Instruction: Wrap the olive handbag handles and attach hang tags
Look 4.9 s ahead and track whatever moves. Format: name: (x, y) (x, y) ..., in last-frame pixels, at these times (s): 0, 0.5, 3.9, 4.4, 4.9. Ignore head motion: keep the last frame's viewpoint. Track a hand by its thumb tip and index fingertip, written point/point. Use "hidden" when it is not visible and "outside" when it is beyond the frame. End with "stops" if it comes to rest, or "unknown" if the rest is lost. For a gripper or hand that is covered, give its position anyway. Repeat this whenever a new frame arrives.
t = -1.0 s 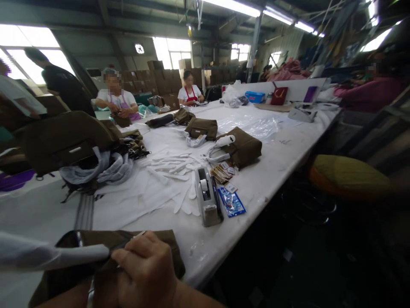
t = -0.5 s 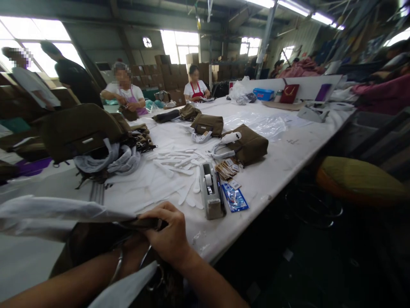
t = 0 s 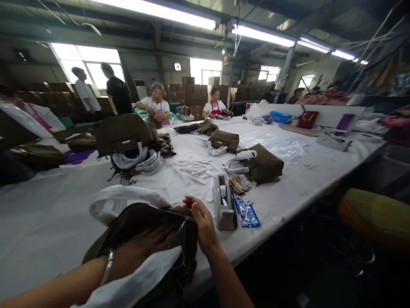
olive handbag with white-wrapped handles: (144, 255) (146, 253) (131, 271) (117, 268) (103, 265)
right hand: (193, 204)/(185, 200) (194, 208)/(191, 220) (173, 207)/(168, 205) (196, 208)/(195, 201) (201, 200)/(197, 195)

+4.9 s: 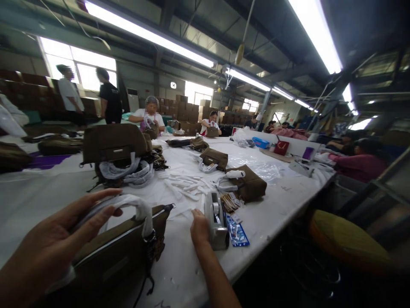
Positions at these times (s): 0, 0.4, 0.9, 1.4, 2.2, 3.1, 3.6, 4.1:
olive handbag with white-wrapped handles: (108, 286) (94, 284) outside outside outside outside outside outside
white wrapping strip: (184, 210) (171, 230) (128, 260) (123, 282) (116, 272) (104, 244) (100, 229) (99, 229)
right hand: (195, 216)/(190, 212) (192, 241)/(188, 230) (126, 279)/(125, 273) (107, 248)/(107, 271) (152, 268)/(134, 270) (116, 239)/(103, 242) (94, 239)/(110, 232) (104, 232)/(101, 224)

